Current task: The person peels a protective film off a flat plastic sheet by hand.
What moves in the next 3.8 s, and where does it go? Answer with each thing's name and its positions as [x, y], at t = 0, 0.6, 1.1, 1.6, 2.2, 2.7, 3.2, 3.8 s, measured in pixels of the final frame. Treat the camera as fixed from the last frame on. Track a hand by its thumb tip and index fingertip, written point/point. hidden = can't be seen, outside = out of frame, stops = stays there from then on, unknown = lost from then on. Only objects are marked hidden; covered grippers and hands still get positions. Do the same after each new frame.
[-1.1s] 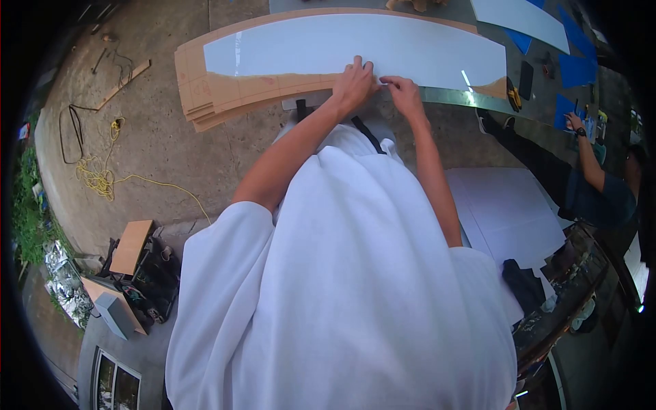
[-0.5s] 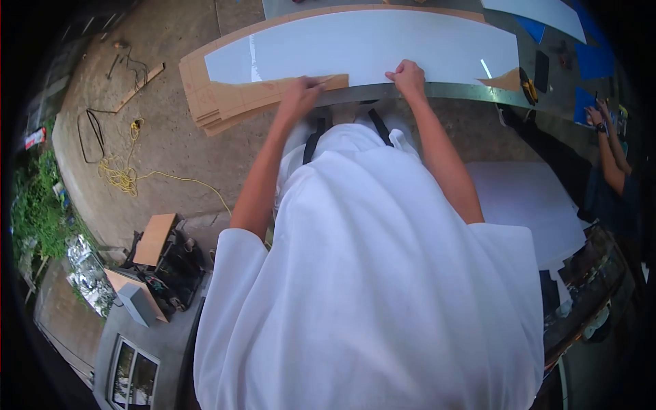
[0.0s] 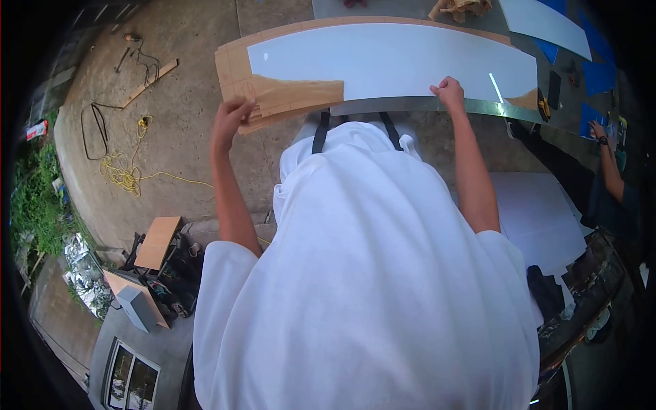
brown protective paper film: [292, 94] [316, 89] [327, 80] [329, 89] [321, 85] [305, 91] [252, 108] [243, 107]
left hand: [253, 100]/[252, 109] [306, 91]/[306, 85] [347, 105]/[331, 82] [329, 85]/[321, 85] [353, 96]/[333, 83] [327, 92]/[323, 89] [221, 115]/[218, 113] [304, 84]/[295, 80]
right hand: [429, 88]/[441, 88] [335, 94]/[339, 90] [341, 100]/[337, 92] [353, 91]/[338, 70] [349, 89]/[335, 70] [339, 96]/[348, 55] [340, 96]/[347, 54] [320, 90]/[317, 65]

